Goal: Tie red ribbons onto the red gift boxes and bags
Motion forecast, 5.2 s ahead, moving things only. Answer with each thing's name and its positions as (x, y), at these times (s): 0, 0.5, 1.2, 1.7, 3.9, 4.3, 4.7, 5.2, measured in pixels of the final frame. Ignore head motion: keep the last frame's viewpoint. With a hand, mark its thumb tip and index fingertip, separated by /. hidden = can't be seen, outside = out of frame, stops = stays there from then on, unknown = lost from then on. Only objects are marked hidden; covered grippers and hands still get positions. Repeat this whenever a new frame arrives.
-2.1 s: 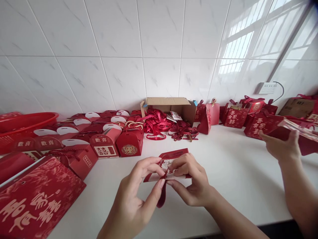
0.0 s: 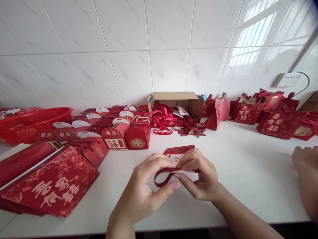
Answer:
red gift box with white card: (178, 159) (180, 162) (182, 168) (176, 170) (259, 132) stops
dark red handle strap: (160, 178) hidden hidden (171, 168) hidden hidden hidden hidden
red floral gift box with gold characters: (56, 183) (56, 183) (56, 183) (56, 183) hidden (113, 177) (159, 156) (159, 157)
left hand: (175, 183)/(177, 171) (168, 171)/(177, 174) (171, 171)/(180, 170) (166, 172)/(169, 166) unknown
right hand: (179, 174)/(185, 176) (179, 174)/(175, 166) (179, 174)/(175, 168) (181, 171)/(178, 170) (230, 175)/(239, 167) (208, 168)/(208, 163) (172, 148)/(167, 129) (170, 148)/(166, 135)

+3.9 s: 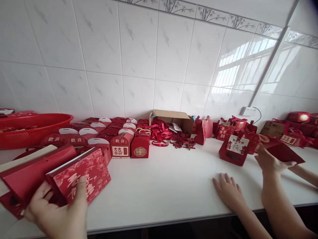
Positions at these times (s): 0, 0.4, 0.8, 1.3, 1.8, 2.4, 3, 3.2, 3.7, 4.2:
red floral gift box with gold characters: hidden (128, 175) (165, 159) (166, 159) (165, 159) (165, 162) stops
tan handle strap: hidden hidden hidden hidden hidden hidden (195, 134) (194, 135) (191, 148) (190, 147)
right hand: (216, 180)/(222, 174) (199, 173)/(199, 170) (175, 153)/(170, 139) (174, 152)/(170, 143) (173, 152)/(169, 142) (172, 153)/(172, 152) (193, 136)/(194, 137) (192, 138)/(193, 139) (188, 149)/(189, 149) (190, 150)/(188, 147)

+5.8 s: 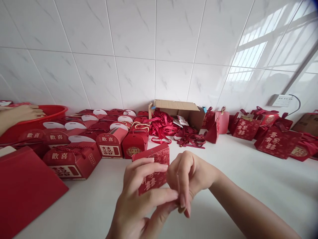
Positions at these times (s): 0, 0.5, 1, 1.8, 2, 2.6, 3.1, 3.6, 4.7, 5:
red floral gift box with gold characters: (153, 167) (153, 167) (153, 167) (157, 174) (162, 179) (171, 184) (171, 190) (173, 191) (172, 190) (174, 188)
tan handle strap: (181, 207) (174, 198) (168, 198) (178, 187) (178, 185) (175, 191) (173, 192) (176, 190) (146, 190) (154, 195)
left hand: (166, 195)/(175, 198) (157, 186)/(169, 196) (148, 184)/(158, 195) (155, 162)/(138, 144) (162, 169)/(145, 163) (164, 170)/(153, 160) (165, 170)/(165, 171) (170, 179)/(168, 174) unknown
right hand: (188, 219)/(184, 204) (178, 212)/(179, 199) (167, 208)/(165, 203) (181, 178)/(183, 177) (179, 176)/(183, 176) (175, 177)/(178, 178) (172, 178)/(174, 178) (176, 173)/(182, 167) (175, 211)/(181, 212) (177, 210)/(181, 211)

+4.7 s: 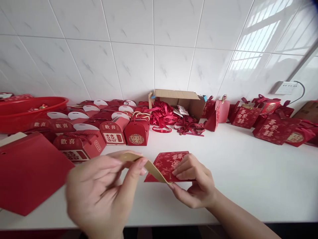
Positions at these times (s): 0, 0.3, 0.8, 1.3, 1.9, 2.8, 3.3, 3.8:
red floral gift box with gold characters: (170, 167) (172, 164) (175, 158) (177, 158) (175, 157) (164, 156) hidden hidden
tan handle strap: (147, 166) (154, 167) (162, 168) (165, 169) (163, 169) (158, 176) (165, 163) (168, 155)
right hand: (173, 182)/(177, 182) (174, 181)/(178, 181) (176, 177)/(180, 176) (176, 178)/(180, 177) (176, 178)/(179, 176) (176, 174)/(179, 177) (175, 170)/(181, 175) (173, 166)/(176, 148)

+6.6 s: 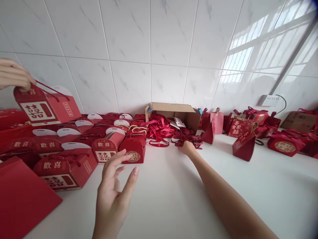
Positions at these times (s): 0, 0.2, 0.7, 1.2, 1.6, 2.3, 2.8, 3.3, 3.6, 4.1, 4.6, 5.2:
plain red gift box: (24, 198) (24, 198) (24, 198) (24, 198) (24, 198) (24, 198) (24, 198) (24, 198) (24, 198) (24, 198) (52, 217) (164, 186)
dark red handle strap: hidden (186, 142) (209, 130) (183, 153) (181, 157) (188, 159) (182, 161) (180, 170) (176, 172) (185, 170) (179, 168) (208, 172)
left hand: (138, 166)/(131, 158) (137, 167)/(129, 159) (145, 171)/(142, 161) (170, 179)/(175, 169) (170, 177)/(175, 168) (169, 175)/(175, 172) (163, 173)/(168, 170) (159, 178)/(165, 178) (160, 181)/(164, 183) (135, 203)/(133, 183) (53, 210)/(26, 188) (157, 179)/(145, 158)
right hand: (178, 145)/(179, 144) (182, 143)/(183, 143) (200, 157)/(186, 152) (177, 171)/(172, 173) (177, 170)/(172, 174) (180, 175)/(173, 177) (172, 177)/(171, 177) (167, 182)/(167, 183) (164, 185)/(165, 186) (170, 178)/(171, 179) (167, 183)/(168, 182) (177, 185)/(181, 186)

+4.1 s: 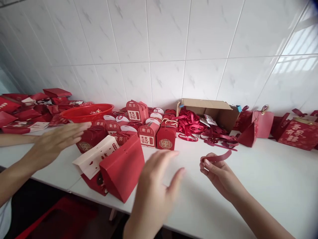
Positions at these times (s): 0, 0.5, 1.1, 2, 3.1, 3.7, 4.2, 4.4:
plain red gift box: (124, 166) (128, 163) (200, 164) (238, 159) (238, 150) (251, 159) (247, 158) (244, 158)
dark red handle strap: (219, 157) (213, 155) (248, 161) (278, 157) (257, 158) (279, 155) (295, 147) (294, 146)
white wedding couple card: (210, 120) (210, 120) (210, 120) (210, 120) (225, 115) (222, 149) (229, 152) (233, 154)
left hand: (179, 167)/(178, 153) (130, 158)/(118, 143) (194, 157)/(182, 140) (216, 134)/(216, 141) (228, 111)/(224, 113) (228, 129)/(222, 129) (229, 137)/(226, 138) (232, 138)/(227, 140)
right hand: (204, 161)/(204, 163) (200, 164)/(200, 164) (211, 166)/(215, 168) (244, 147)/(244, 150) (243, 149)/(244, 148) (250, 150)/(249, 152) (267, 154)/(263, 154) (264, 153)/(262, 153)

